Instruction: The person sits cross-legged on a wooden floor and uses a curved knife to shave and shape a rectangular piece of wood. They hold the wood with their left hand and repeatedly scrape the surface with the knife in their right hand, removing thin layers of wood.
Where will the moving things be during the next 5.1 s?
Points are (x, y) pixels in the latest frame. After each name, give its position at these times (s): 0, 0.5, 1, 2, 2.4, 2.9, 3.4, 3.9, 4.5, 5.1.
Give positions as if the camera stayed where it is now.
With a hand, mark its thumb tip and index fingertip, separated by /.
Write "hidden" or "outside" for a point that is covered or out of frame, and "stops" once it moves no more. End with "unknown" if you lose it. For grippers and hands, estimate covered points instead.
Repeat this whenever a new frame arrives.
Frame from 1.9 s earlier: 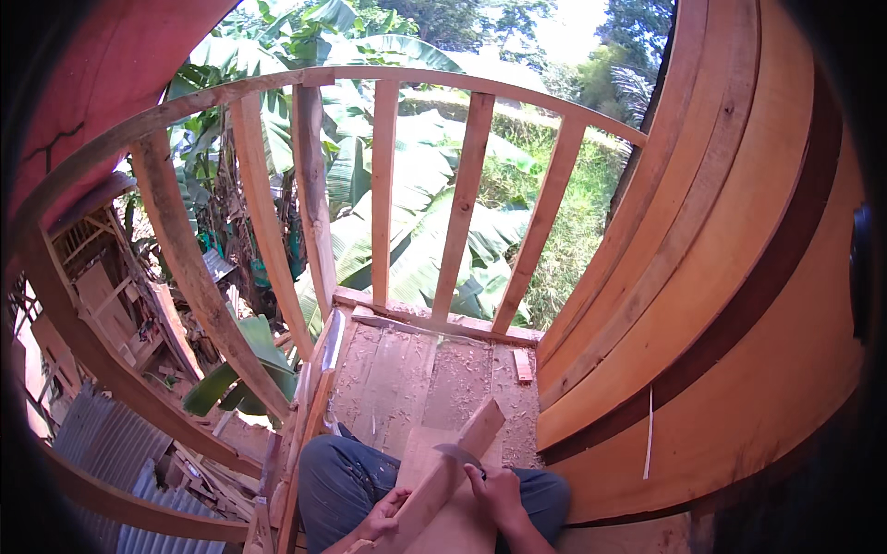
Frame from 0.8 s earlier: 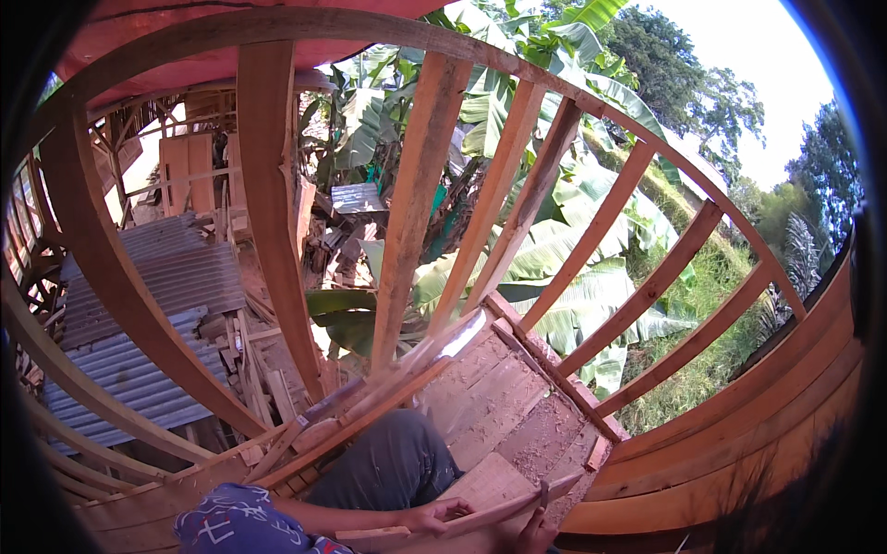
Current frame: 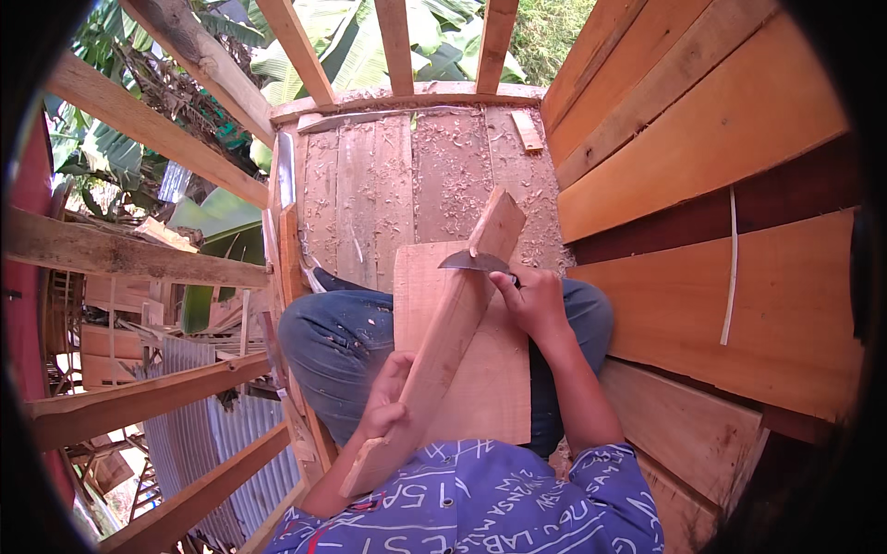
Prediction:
curved knife: (481, 265) (474, 265) (458, 278) (470, 275) (444, 306) (451, 299) (451, 299) (469, 276) (492, 295) (478, 265)
left hand: (409, 410)/(419, 357) (401, 417)/(407, 360) (399, 424)/(403, 366) (401, 415)/(409, 359) (401, 412)/(411, 356) (401, 415)/(412, 356) (402, 410)/(411, 354) (403, 412)/(412, 355) (406, 413)/(413, 363) (403, 419)/(410, 363)
right hand: (477, 290)/(500, 299) (474, 287)/(502, 296) (473, 298)/(502, 303) (478, 321)/(481, 303) (483, 322)/(481, 320) (490, 314)/(486, 311) (483, 321)/(476, 319) (482, 313)/(478, 303) (495, 339)/(493, 335) (483, 308)/(488, 306)

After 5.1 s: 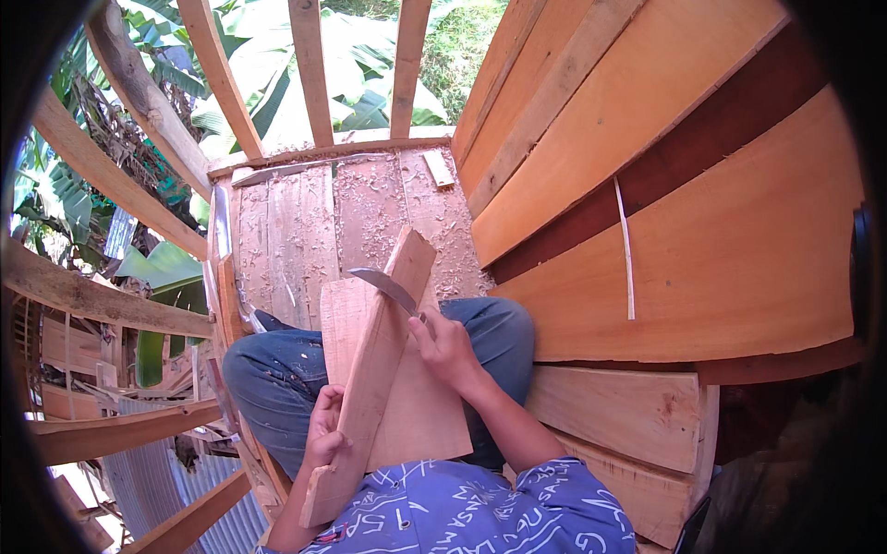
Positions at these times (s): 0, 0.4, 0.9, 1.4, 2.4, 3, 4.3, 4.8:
curved knife: (395, 292) (381, 315) (395, 297) (385, 299) (444, 219) (429, 232) (475, 294) (445, 318)
narrow carved wooden plank: (373, 374) (372, 373) (371, 372) (369, 368) (352, 367) (362, 399) (369, 361) (370, 364)
left hand: (347, 443)/(346, 390) (346, 441)/(345, 390) (346, 440)/(346, 390) (343, 440)/(343, 389) (340, 437)/(327, 396) (364, 459)/(363, 427) (371, 435)/(371, 415) (371, 434)/(373, 415)
right hand: (404, 330)/(410, 329) (402, 336)/(413, 339) (402, 334)/(413, 335) (405, 317)/(422, 321) (432, 239)/(435, 250) (426, 261)/(433, 266) (483, 311)/(511, 337) (466, 323)/(506, 339)

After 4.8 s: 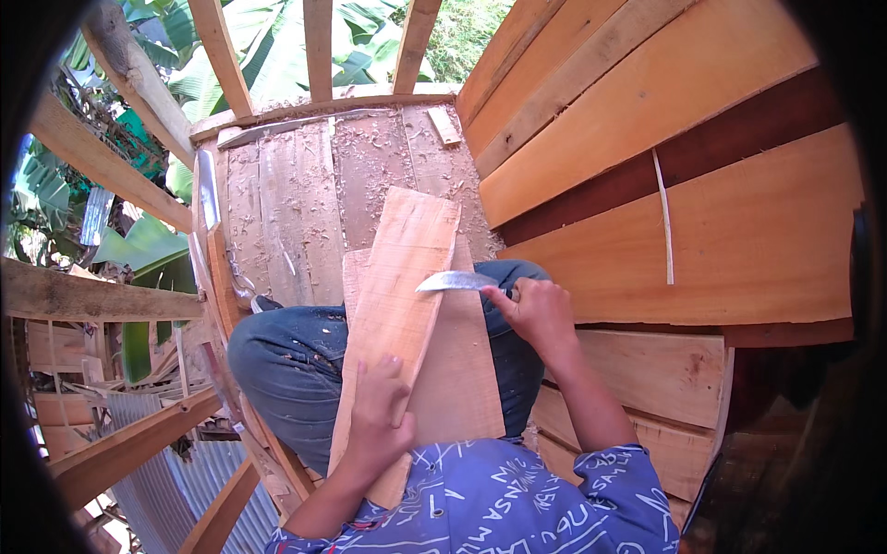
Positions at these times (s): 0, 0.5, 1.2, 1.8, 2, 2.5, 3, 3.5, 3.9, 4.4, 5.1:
curved knife: (467, 281) (478, 297) (462, 289) (446, 299) (508, 220) (437, 311) (469, 243) (453, 272) (488, 234) (456, 285) (447, 246)
narrow carved wooden plank: (394, 335) (391, 330) (386, 335) (389, 336) (390, 335) (380, 334) (384, 336) (385, 332) (383, 332) (383, 330) (361, 328)
left hand: (400, 412)/(403, 392) (399, 412)/(398, 393) (405, 405)/(404, 391) (404, 408)/(403, 398) (400, 410)/(398, 402) (392, 406)/(389, 396) (398, 405)/(395, 392) (393, 404)/(390, 391) (393, 402)/(387, 390) (390, 403)/(386, 391) (356, 398)/(347, 378)
right hand: (492, 286)/(529, 302) (492, 323)/(522, 340) (480, 288)/(524, 291) (465, 298)/(510, 303) (509, 248)/(542, 269) (458, 321)/(493, 333) (489, 259)/(528, 275) (465, 286)/(510, 295) (494, 255)/(528, 275) (482, 294)/(518, 304) (466, 269)/(464, 283)

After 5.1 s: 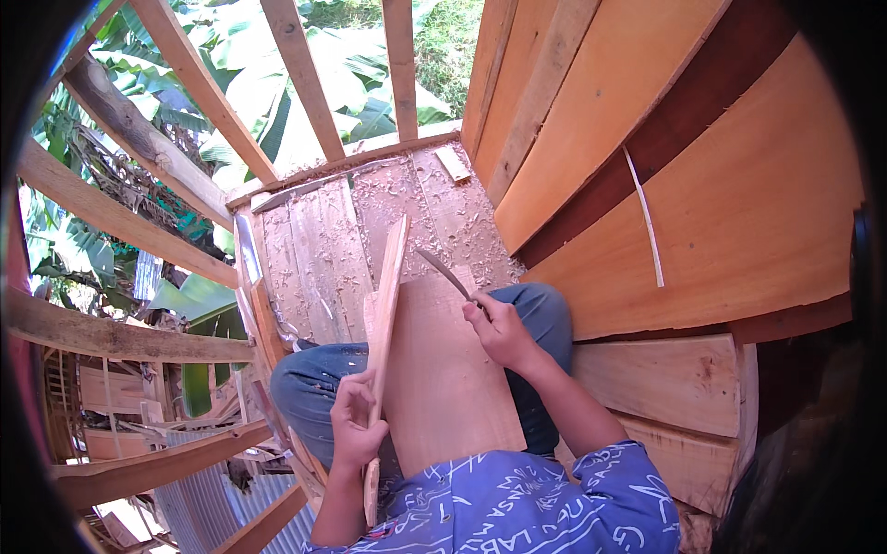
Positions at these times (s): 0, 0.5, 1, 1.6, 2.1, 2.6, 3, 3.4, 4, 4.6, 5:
curved knife: (452, 280) (442, 321) (465, 320) (461, 347) (465, 346) (514, 294) (464, 349) (460, 345) (471, 333) (458, 347) (470, 331)
narrow carved wooden plank: (381, 360) (384, 369) (415, 371) (418, 370) (418, 367) stops
left hand: (379, 422)/(370, 404) (388, 434)/(377, 420) (417, 432)/(417, 422) stops
right hand: (470, 300)/(473, 312) (461, 339)/(472, 349) (486, 344)/(506, 350) (493, 349)/(519, 357) (499, 343)/(526, 352) (525, 309)/(550, 325) (492, 350)/(523, 361) (487, 341)/(527, 347) (485, 345)/(530, 352) (475, 357)/(519, 362) (482, 353)/(529, 356)

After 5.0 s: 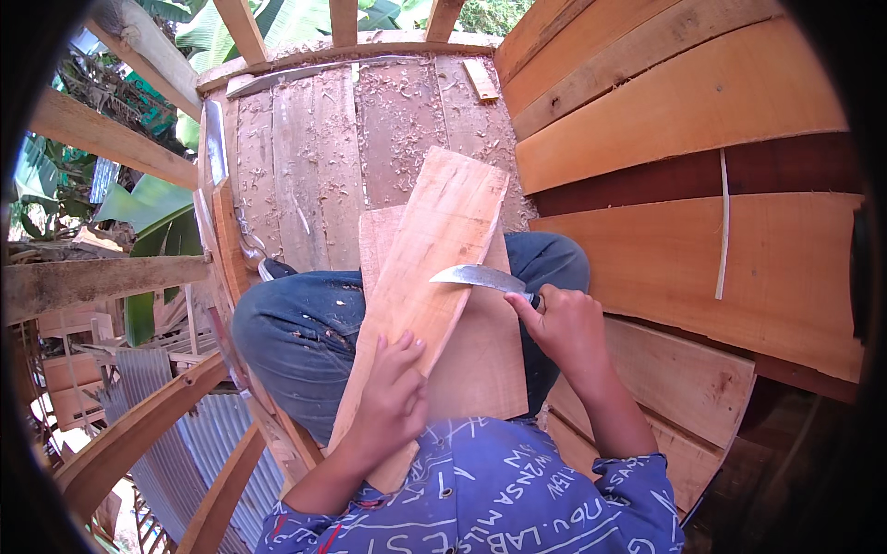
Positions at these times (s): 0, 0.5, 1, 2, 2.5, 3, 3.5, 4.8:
curved knife: (488, 278) (480, 290) (471, 297) (473, 278) (480, 265) (531, 212) (469, 279) (501, 227)
left hand: (420, 392)/(420, 388) (416, 391)/(415, 389) (414, 392)/(412, 392) (414, 391)/(413, 392) (413, 390)/(412, 391) (410, 391)/(409, 392) (408, 390)/(403, 389) (415, 378)/(406, 343)
right hand: (501, 309)/(546, 319) (504, 305)/(546, 314) (507, 295)/(546, 309) (493, 299)/(533, 308) (491, 297)/(528, 309) (525, 251)/(549, 278) (487, 290)/(518, 299) (500, 270)/(507, 287)

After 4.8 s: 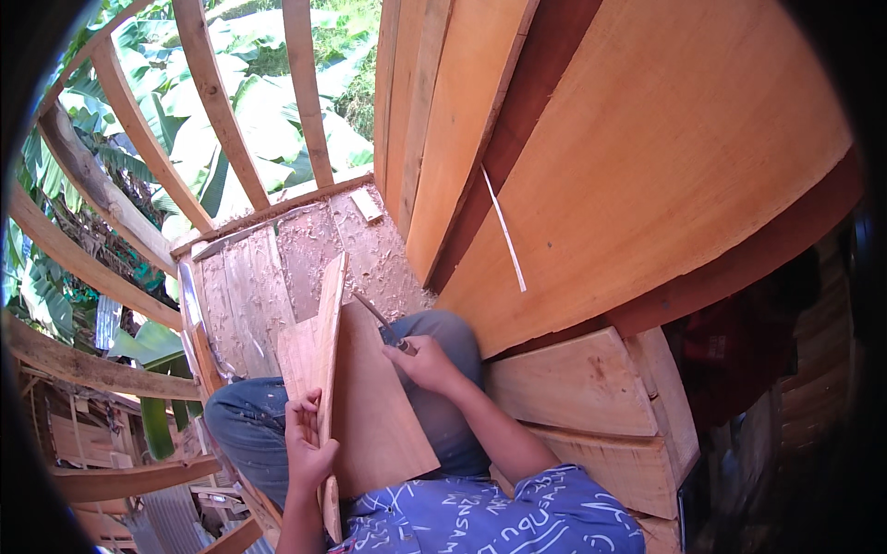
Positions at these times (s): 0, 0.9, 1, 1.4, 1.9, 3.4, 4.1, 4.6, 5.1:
curved knife: (378, 317) (386, 316) (386, 318) (398, 323) (393, 320) (401, 313) (389, 340) (384, 342) (359, 359)
narrow carved wooden plank: (323, 385) (317, 380) (317, 385) (331, 397) (337, 396) stops
left hand: (331, 442)/(314, 413) (328, 441)/(310, 393) (331, 443)/(313, 395) (347, 450)/(327, 410) (352, 453)/(334, 414) (350, 459)/(336, 425) stops
right hand: (385, 350)/(403, 363) (387, 349)/(402, 363) (388, 349)/(403, 363) (392, 349)/(404, 362) (400, 348)/(407, 357) (411, 326)/(451, 340) (401, 353)/(443, 361) (398, 357)/(439, 364) (389, 358)/(427, 368)

